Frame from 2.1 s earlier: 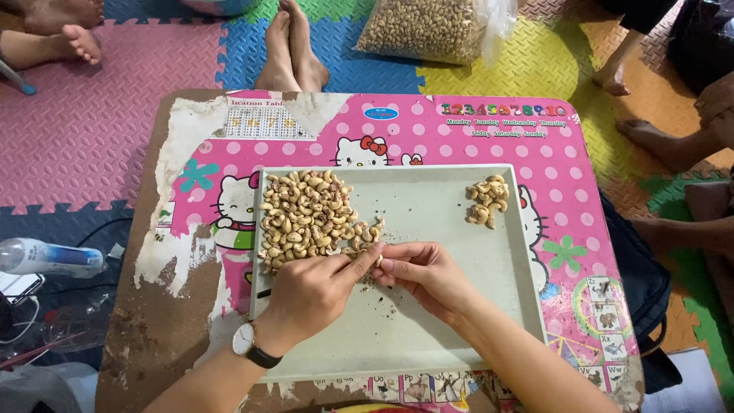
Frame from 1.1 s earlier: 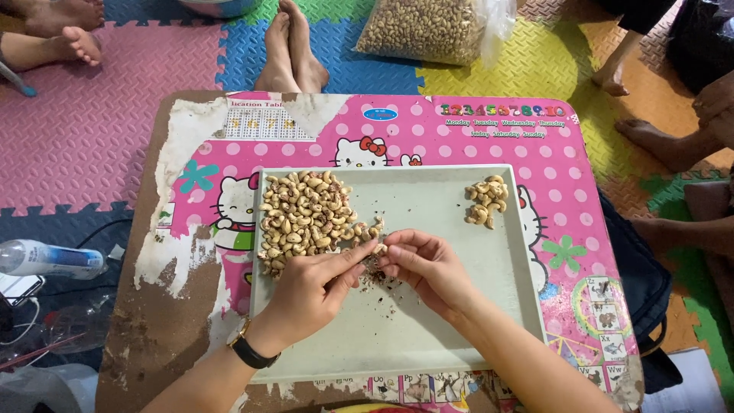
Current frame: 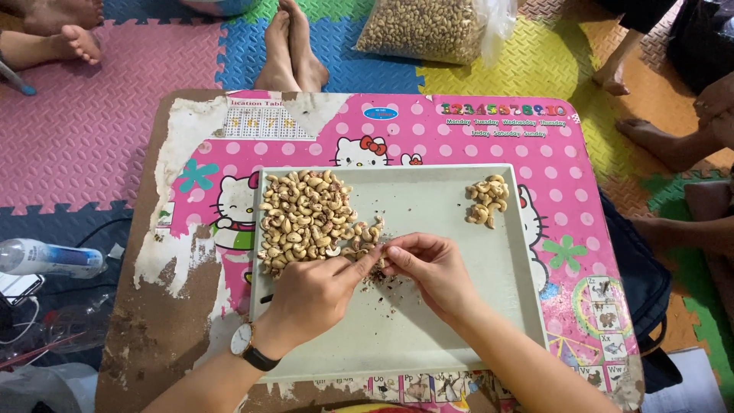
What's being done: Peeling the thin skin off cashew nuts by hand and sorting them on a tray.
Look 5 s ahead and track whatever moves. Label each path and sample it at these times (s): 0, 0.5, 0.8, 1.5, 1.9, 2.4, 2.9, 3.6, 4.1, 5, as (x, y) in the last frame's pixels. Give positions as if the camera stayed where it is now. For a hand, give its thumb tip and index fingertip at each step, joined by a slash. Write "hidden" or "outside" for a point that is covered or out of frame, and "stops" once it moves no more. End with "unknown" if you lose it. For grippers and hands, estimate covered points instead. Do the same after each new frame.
left hand: (350, 276)/(379, 246) (350, 276)/(380, 245) (356, 277)/(380, 247) (351, 273)/(376, 243) (358, 276)/(376, 248) (361, 273)/(375, 237) (359, 275)/(377, 239) (355, 272)/(376, 239) (365, 279)/(380, 240) (361, 272)/(377, 235)
right hand: (396, 253)/(389, 248) (392, 254)/(387, 251) (394, 254)/(388, 249) (393, 255)/(385, 245) (393, 257)/(384, 250) (391, 257)/(386, 251) (390, 259)/(384, 252) (390, 257)/(383, 255) (393, 259)/(385, 253) (386, 272)/(385, 250)

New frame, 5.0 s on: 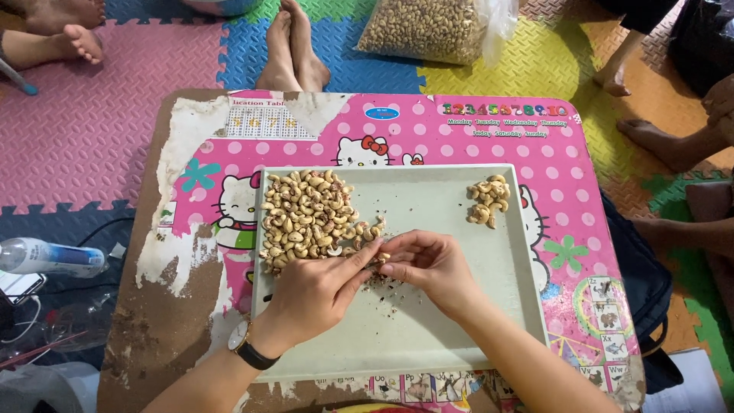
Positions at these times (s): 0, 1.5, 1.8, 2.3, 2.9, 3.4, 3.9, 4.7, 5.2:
left hand: (362, 272)/(379, 235) (359, 270)/(363, 249) (359, 272)/(358, 268) (360, 268)/(359, 255) (361, 275)/(363, 266) (361, 272)/(360, 257) (362, 273)/(362, 263) stops

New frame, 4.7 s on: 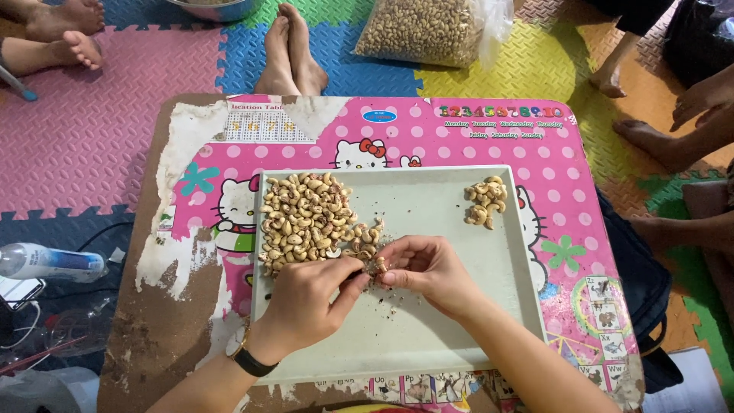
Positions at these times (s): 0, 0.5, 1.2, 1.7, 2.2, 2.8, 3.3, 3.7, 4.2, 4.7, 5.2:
small black-handled knife: (323, 281) (324, 282) (324, 280) (327, 293) (343, 301) (356, 311) (364, 314) (366, 316) (336, 279) (328, 287) (326, 287)
cashew nut: (380, 265) (384, 259) (393, 253) (502, 197) hidden hidden hidden hidden hidden hidden hidden
cashew nut: hidden hidden hidden hidden hidden hidden hidden (359, 218) (401, 251) (389, 263) (391, 265)
left hand: (360, 278)/(362, 269) (363, 275)/(359, 264) (356, 277)/(360, 261) (364, 290)/(367, 276) (375, 302)/(379, 288) (371, 319)/(373, 294) (374, 320)/(376, 299) (376, 320)/(377, 299) (361, 279)/(370, 251) (366, 277)/(380, 238) (367, 277)/(383, 239)
right hand: (385, 281)/(379, 259) (385, 273)/(390, 252) (399, 262)/(395, 255) (504, 215)/(509, 195) (405, 283)/(393, 260) (403, 268)/(381, 244) (350, 231)/(335, 219) (368, 223)/(363, 219) (411, 260)/(397, 237) (400, 272)/(387, 254) (401, 273)/(388, 256)

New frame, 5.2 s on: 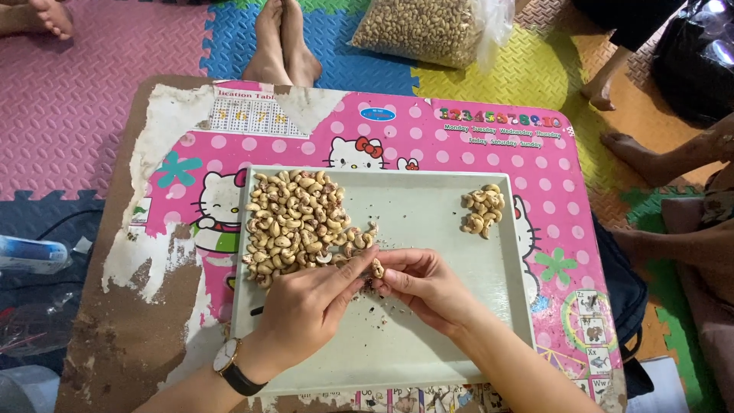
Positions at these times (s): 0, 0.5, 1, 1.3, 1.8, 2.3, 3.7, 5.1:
cashew nut: (377, 268) (375, 270) (376, 272) (377, 277) (375, 272) (380, 272) (381, 287) (379, 284)
left hand: (354, 283)/(374, 245) (343, 284)/(371, 245) (341, 283)/(375, 250) (345, 284)/(378, 254) (346, 283)/(375, 245) (339, 281)/(377, 248) (342, 283)/(365, 264) (335, 284)/(363, 266)
right hand: (387, 278)/(375, 260) (386, 277)/(376, 267) (387, 273)/(375, 266) (387, 277)/(371, 268) (386, 279)/(377, 263) (389, 275)/(375, 268) (393, 292)/(385, 286) (391, 291)/(383, 285)

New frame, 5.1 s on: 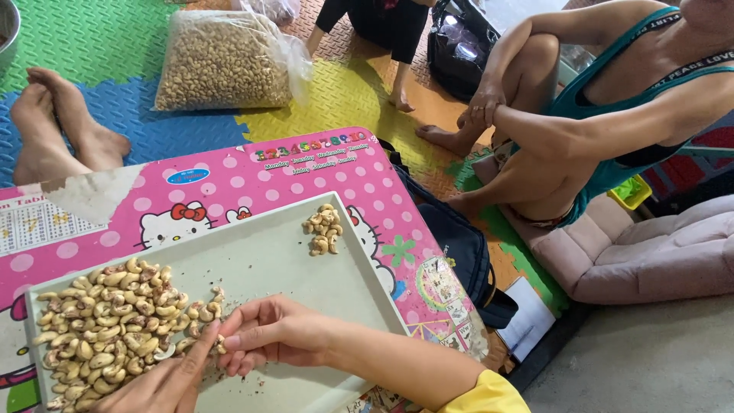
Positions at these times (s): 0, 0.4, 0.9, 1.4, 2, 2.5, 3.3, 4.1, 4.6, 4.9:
cashew nut: (220, 343) (221, 344) (224, 340) (229, 331) (227, 334) (231, 335) (232, 319) (235, 332) (237, 333) (240, 337)
left hand: (189, 363)/(213, 330) (190, 366)/(212, 327) (187, 373)/(205, 314) (191, 363)/(203, 308) (185, 367)/(206, 311) (180, 366)/(209, 313) (194, 366)/(200, 308) (199, 374)/(212, 316) (196, 371)/(214, 316) (186, 374)/(217, 319)
right hand: (234, 344)/(225, 341) (238, 343)/(224, 337) (238, 333)/(224, 327) (243, 333)/(228, 319) (238, 339)/(228, 328) (243, 331)/(232, 326) (242, 322)/(229, 308) (243, 326)/(231, 317) (245, 326)/(235, 318) (247, 328)/(236, 321)

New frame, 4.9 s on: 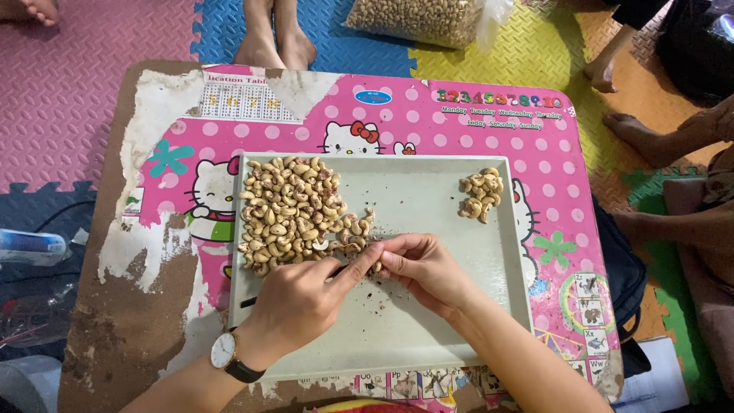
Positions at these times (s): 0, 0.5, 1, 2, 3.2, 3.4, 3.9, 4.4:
left hand: (335, 277)/(376, 243) (350, 278)/(378, 239) (350, 279)/(378, 240) (334, 275)/(374, 238) (350, 278)/(379, 236) (339, 277)/(376, 237) (353, 271)/(366, 226) (351, 272)/(369, 229)

